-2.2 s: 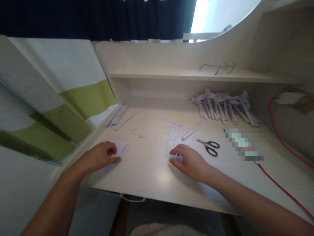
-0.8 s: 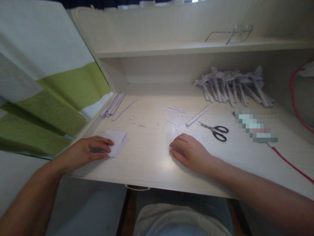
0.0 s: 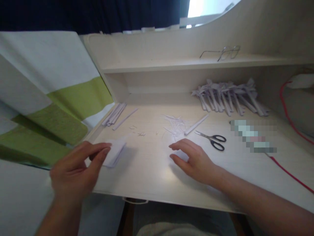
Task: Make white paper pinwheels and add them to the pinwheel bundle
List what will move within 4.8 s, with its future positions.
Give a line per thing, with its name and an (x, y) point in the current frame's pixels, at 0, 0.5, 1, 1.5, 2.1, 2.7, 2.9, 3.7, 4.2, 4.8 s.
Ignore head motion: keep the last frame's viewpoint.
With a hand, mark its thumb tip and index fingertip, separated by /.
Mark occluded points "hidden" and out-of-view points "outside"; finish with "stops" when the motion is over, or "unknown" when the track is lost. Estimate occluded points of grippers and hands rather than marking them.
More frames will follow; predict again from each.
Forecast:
white square paper sheet: (112, 152) (190, 177) (190, 178) (187, 178) (186, 180) (186, 180) (188, 180) (185, 181) stops
left hand: (105, 150)/(108, 144) (186, 185)/(194, 189) (179, 185)/(183, 189) (182, 186)/(182, 188) (182, 188)/(182, 189) (181, 188)/(180, 190) (182, 187)/(180, 186) (180, 187)/(180, 188) (178, 190)/(180, 186) (176, 189)/(184, 185)
right hand: (173, 155)/(170, 148) (200, 190)/(197, 191) (200, 181)/(198, 183) (193, 170)/(194, 173) (192, 172)/(194, 176) (192, 171)/(194, 176) (193, 172)/(195, 177) (190, 173)/(192, 175) (190, 173)/(193, 177) (190, 173)/(193, 177)

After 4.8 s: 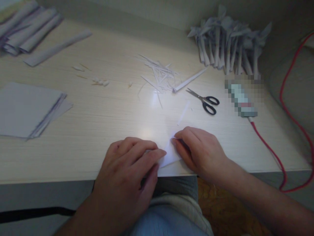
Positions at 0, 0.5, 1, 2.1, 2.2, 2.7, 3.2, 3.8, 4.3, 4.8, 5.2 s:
white square paper sheet: (169, 153) (169, 153) (170, 152) (179, 154) (176, 161) (191, 160) (196, 149) (220, 67) (204, 79) (194, 82) (182, 54)
left hand: (154, 163)/(167, 158) (155, 169)/(171, 165) (155, 169)/(169, 170) (163, 176)/(174, 173) (163, 179)/(173, 183) (180, 165)/(174, 160) (183, 150)/(181, 152) outside/(204, 26) (208, 65)/(193, 80) (202, 88)/(186, 99) (193, 76)/(181, 86)
right hand: (175, 142)/(177, 145) (175, 142)/(176, 143) (175, 140)/(176, 142) (187, 179)/(188, 159) (185, 178)/(183, 166) (219, 159)/(213, 172) (208, 133)/(200, 140) (243, 53)/(231, 79) (226, 66)/(213, 88) (220, 63)/(204, 79) (214, 110)/(215, 107)

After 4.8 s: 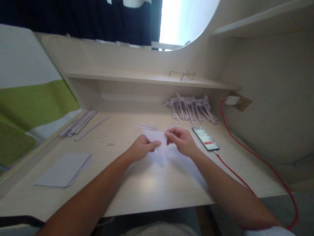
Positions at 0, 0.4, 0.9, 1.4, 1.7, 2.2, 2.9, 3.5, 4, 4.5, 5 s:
white square paper sheet: (158, 140) (150, 131) (140, 126) (136, 126) (131, 123) (134, 126) (133, 126) (133, 126) (133, 127) (141, 130) (140, 130)
black-handled scissors: hidden (178, 145) (174, 135) (162, 145) (162, 148) (161, 150) (162, 150) stops
left hand: (162, 143)/(158, 148) (156, 138)/(153, 143) (148, 134)/(145, 133) (149, 133)/(147, 132) (145, 131)/(142, 131) (147, 133)/(144, 133) (147, 133)/(144, 139) (148, 133)/(145, 142) (148, 134)/(145, 142) (152, 136)/(149, 144) (149, 135)/(146, 144)
right hand: (165, 132)/(166, 136) (185, 150)/(185, 148) (172, 144)/(174, 141) (155, 152)/(163, 152) (155, 158)/(163, 155) (154, 160)/(163, 155) (155, 160)/(164, 156) (155, 158)/(166, 156) (154, 157)/(165, 157) stops

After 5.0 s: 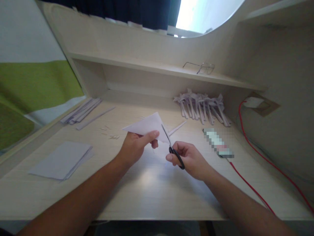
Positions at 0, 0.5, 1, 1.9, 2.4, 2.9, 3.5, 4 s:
white square paper sheet: (149, 125) (155, 130) (157, 132) (161, 138) (162, 142) (161, 146) (175, 160) (174, 159)
black-handled scissors: (172, 149) (174, 149) (175, 148) (192, 136) (198, 162) (196, 158) hidden hidden
left hand: (159, 132)/(155, 142) (163, 138)/(158, 149) (166, 141)/(159, 151) (166, 146)/(159, 153) (167, 153)/(161, 159) (165, 157)/(160, 165) (167, 155)/(162, 167) (161, 149)/(160, 165)
right hand: (164, 157)/(175, 158) (165, 157)/(174, 157) (164, 153)/(173, 157) (184, 137)/(192, 142) (199, 169)/(203, 167) (199, 163)/(201, 163) (181, 151)/(186, 159) (181, 149)/(185, 156)

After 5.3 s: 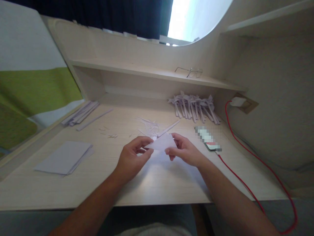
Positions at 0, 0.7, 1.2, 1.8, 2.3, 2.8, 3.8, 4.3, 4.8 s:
white square paper sheet: (163, 143) (162, 144) (162, 149) (157, 190) (164, 197) (161, 184) (160, 181) stops
left hand: (154, 150)/(153, 143) (154, 149)/(153, 140) (150, 157)/(154, 150) (153, 212)/(159, 212) (156, 204)/(160, 203) (154, 189)/(151, 196) (157, 184)/(150, 191) stops
right hand: (165, 152)/(163, 142) (165, 153)/(162, 135) (164, 156)/(159, 140) (169, 201)/(159, 203) (171, 212)/(167, 207) (167, 180)/(171, 185) (167, 175)/(169, 177) (166, 174)/(169, 178) (166, 172)/(169, 175)

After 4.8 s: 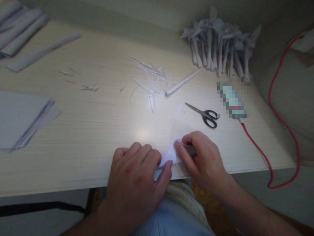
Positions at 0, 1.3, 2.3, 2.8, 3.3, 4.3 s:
white square paper sheet: (170, 155) (169, 153) (179, 150) (180, 153) (188, 184) (194, 79)
left hand: (166, 160)/(158, 169) (161, 158)/(158, 166) (159, 163)/(173, 159) (159, 169)/(172, 162) (172, 188)/(183, 195) (190, 101)/(178, 96)
right hand: (179, 144)/(183, 148) (178, 143)/(181, 147) (169, 188)/(171, 166) (186, 183)/(194, 160) (199, 183)/(197, 187) (237, 98)/(230, 94)

